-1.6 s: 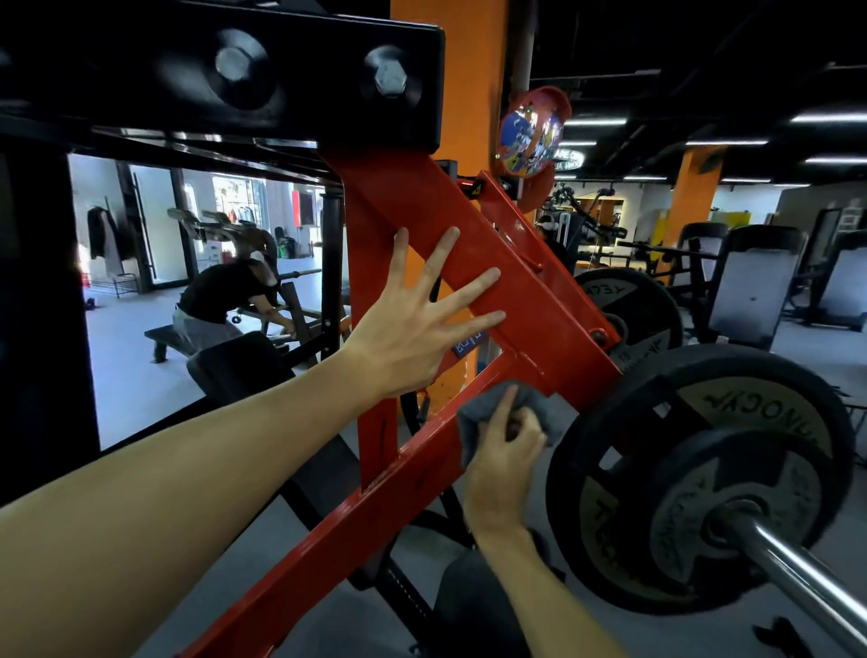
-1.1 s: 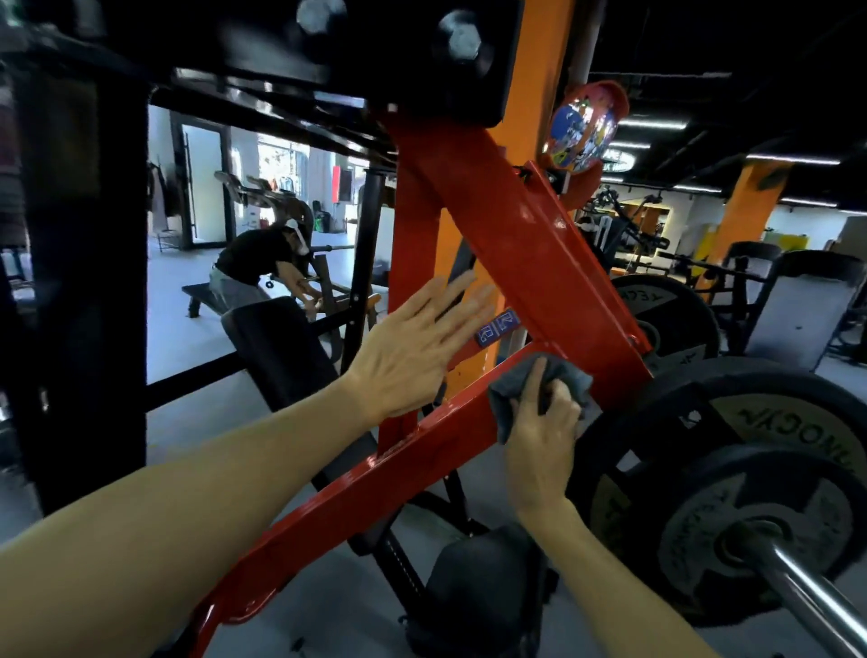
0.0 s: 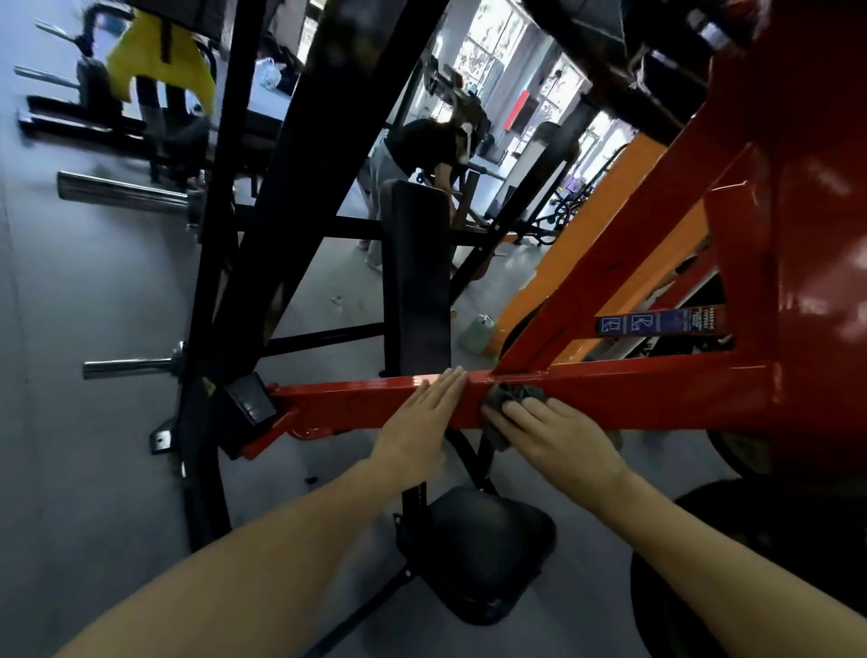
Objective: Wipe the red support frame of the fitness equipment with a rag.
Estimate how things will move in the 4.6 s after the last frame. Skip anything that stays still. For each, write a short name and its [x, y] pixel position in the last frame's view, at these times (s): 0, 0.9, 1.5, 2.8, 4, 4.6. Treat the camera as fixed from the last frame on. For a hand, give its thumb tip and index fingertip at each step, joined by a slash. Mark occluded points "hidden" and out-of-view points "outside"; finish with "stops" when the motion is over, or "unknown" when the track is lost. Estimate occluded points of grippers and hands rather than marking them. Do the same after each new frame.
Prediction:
gray cleaning rag: [509, 407] [522, 380] [687, 209] [565, 341] [462, 377] [432, 394]
left hand: [432, 428]/[462, 361] [444, 358]/[483, 300] [619, 153]/[730, 118] [455, 363]/[494, 306] [402, 422]/[435, 364] [305, 445]/[328, 375]
right hand: [529, 447]/[491, 403] [526, 420]/[506, 361] [671, 263]/[682, 189] [586, 385]/[565, 344] [489, 456]/[455, 408] [454, 440]/[411, 410]

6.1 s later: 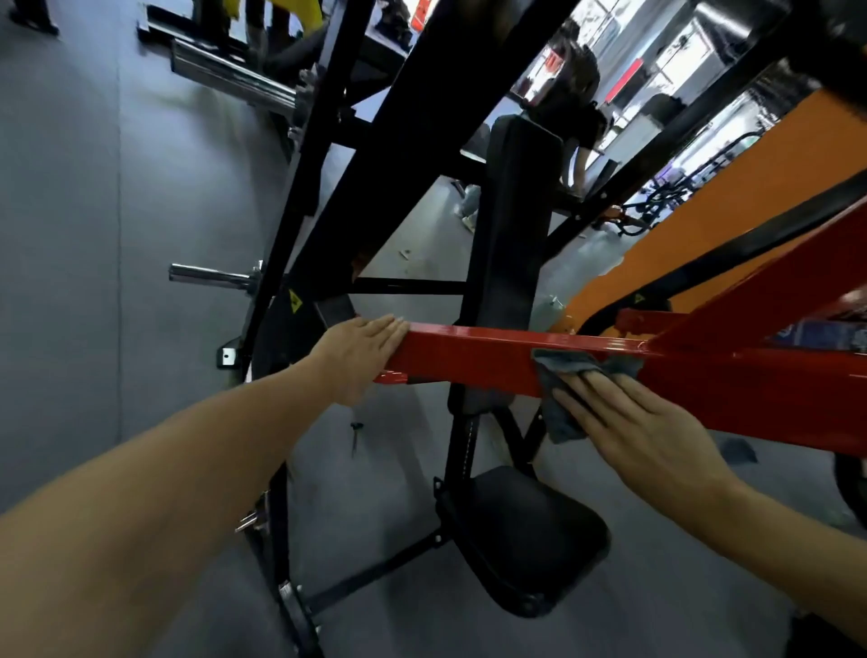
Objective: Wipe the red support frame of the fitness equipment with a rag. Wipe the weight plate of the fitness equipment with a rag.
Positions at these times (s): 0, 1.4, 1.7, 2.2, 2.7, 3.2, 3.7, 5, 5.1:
gray cleaning rag: [576, 384] [379, 333] [360, 364] [399, 340] [584, 263] [768, 401] outside outside outside
left hand: [371, 380]/[408, 317] [310, 368]/[360, 302] [311, 368]/[361, 304] [369, 347]/[409, 303] [639, 186]/[596, 243] [808, 350]/[784, 357] outside outside outside
right hand: [605, 435]/[557, 392] [375, 368]/[372, 336] [359, 382]/[353, 360] [408, 332]/[418, 326] [614, 238]/[594, 253] outside/[766, 378] outside outside outside

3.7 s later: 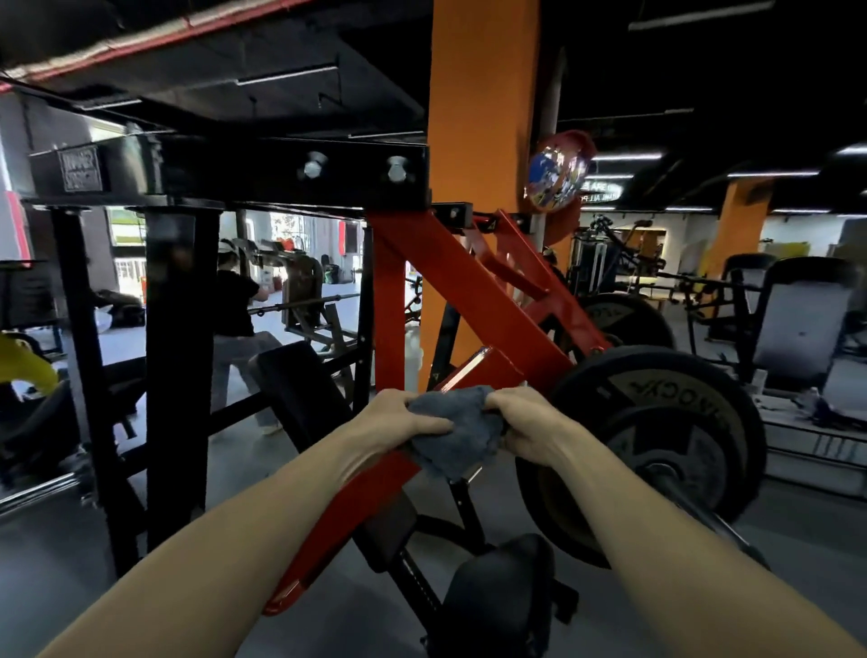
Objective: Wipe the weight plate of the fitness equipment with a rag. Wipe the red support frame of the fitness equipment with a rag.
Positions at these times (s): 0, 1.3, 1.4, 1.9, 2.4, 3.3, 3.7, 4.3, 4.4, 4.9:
gray cleaning rag: [457, 429] [594, 580] [617, 594] [702, 508] [770, 552] [641, 302] [603, 283] [578, 318] [574, 328] [559, 337]
left hand: [453, 427]/[446, 418] [588, 565]/[562, 541] [599, 566]/[582, 550] [657, 507]/[674, 486] [720, 538]/[756, 536] [628, 262]/[626, 282] [607, 266]/[593, 271] [586, 316]/[576, 295] [583, 327]/[570, 304] [594, 345]/[572, 343]
right hand: [482, 412]/[468, 409] [605, 530]/[596, 533] [635, 552]/[638, 557] [748, 502]/[735, 494] [803, 539]/[753, 537] [655, 279]/[640, 286] [608, 264]/[601, 273] [571, 302]/[568, 288] [561, 313]/[568, 302] [559, 346]/[524, 322]

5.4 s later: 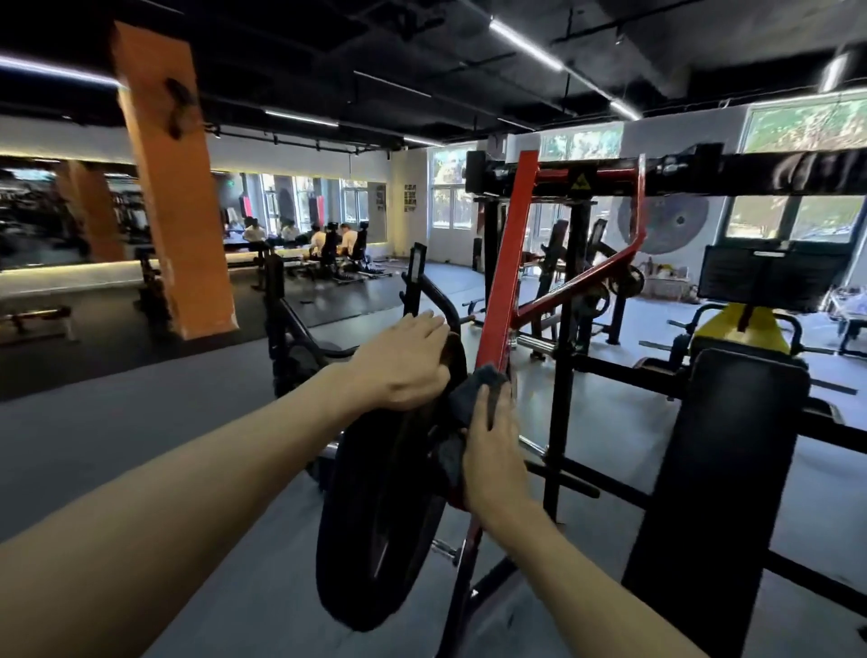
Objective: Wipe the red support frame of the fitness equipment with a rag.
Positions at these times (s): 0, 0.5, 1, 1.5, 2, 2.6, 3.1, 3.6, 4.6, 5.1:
gray cleaning rag: [471, 414] [488, 347] [457, 439] [480, 384] [497, 337] [498, 325] [510, 255] [509, 192] [515, 213] [515, 234]
left hand: [440, 365]/[442, 323] [442, 370]/[441, 350] [436, 371]/[440, 351] [447, 327]/[442, 331] [475, 327]/[498, 293] [456, 314]/[490, 282] [488, 292]/[505, 239] [513, 252]/[513, 213] [509, 254]/[508, 239] unknown
right hand: [468, 439]/[494, 382] [477, 363]/[502, 320] [471, 477]/[476, 414] [466, 393]/[502, 353] [486, 340]/[504, 350] [495, 329]/[509, 329] [489, 292]/[522, 242] [510, 189]/[522, 167] [510, 215]/[516, 225] unknown

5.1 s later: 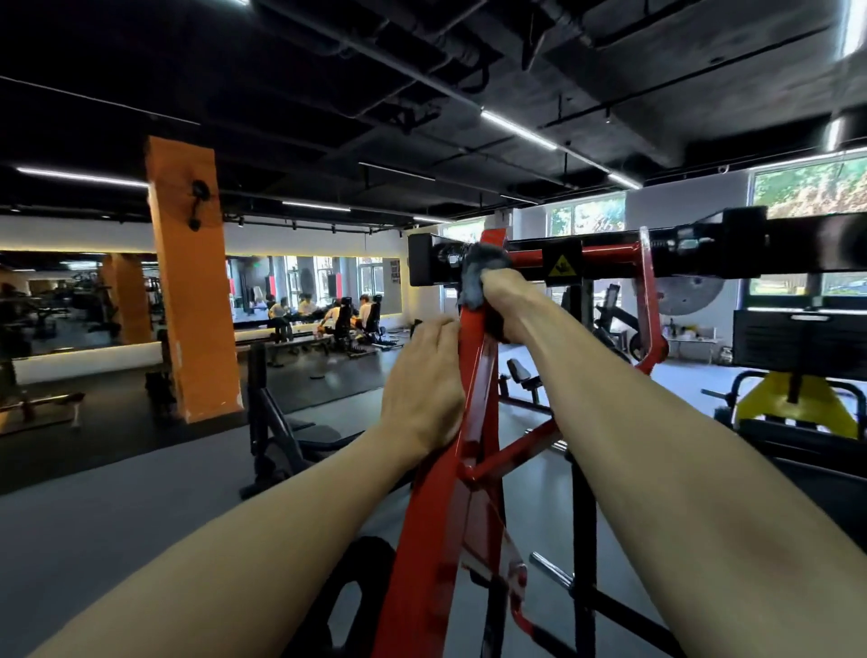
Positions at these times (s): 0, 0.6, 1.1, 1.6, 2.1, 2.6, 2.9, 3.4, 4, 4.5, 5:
gray cleaning rag: [471, 345] [461, 407] [500, 453] [507, 455] [629, 394] [636, 308] [632, 280] [647, 267] [632, 266] [565, 420] [638, 511]

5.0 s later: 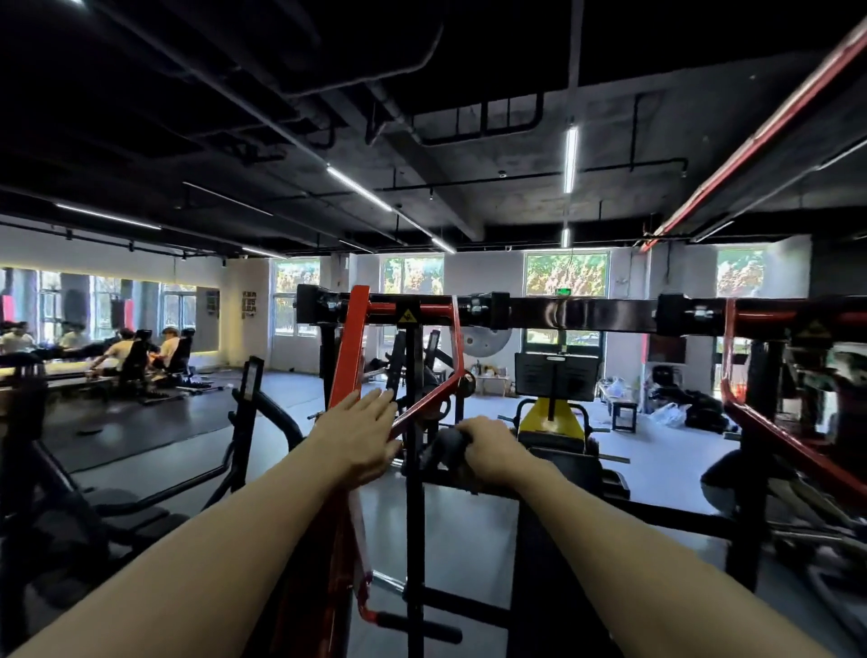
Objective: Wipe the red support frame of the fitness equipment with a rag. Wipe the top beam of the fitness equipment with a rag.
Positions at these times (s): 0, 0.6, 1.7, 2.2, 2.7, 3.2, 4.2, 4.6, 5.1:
gray cleaning rag: [451, 449] [552, 374] [542, 288] [514, 313] [539, 310] [586, 315] [637, 304] [640, 311] [619, 337]
left hand: [401, 433]/[397, 391] [483, 374]/[485, 320] [494, 327]/[501, 291] [504, 326]/[503, 291] [501, 327]/[504, 291] [541, 344]/[553, 315] [574, 351]/[574, 303] [572, 350]/[573, 302] [565, 361]/[567, 314]
right hand: [475, 448]/[456, 445] [552, 371]/[544, 377] [550, 296]/[554, 281] [504, 335]/[500, 308] [530, 333]/[530, 299] [587, 336]/[586, 304] [626, 341]/[639, 294] [632, 342]/[642, 301] [609, 368]/[619, 329]

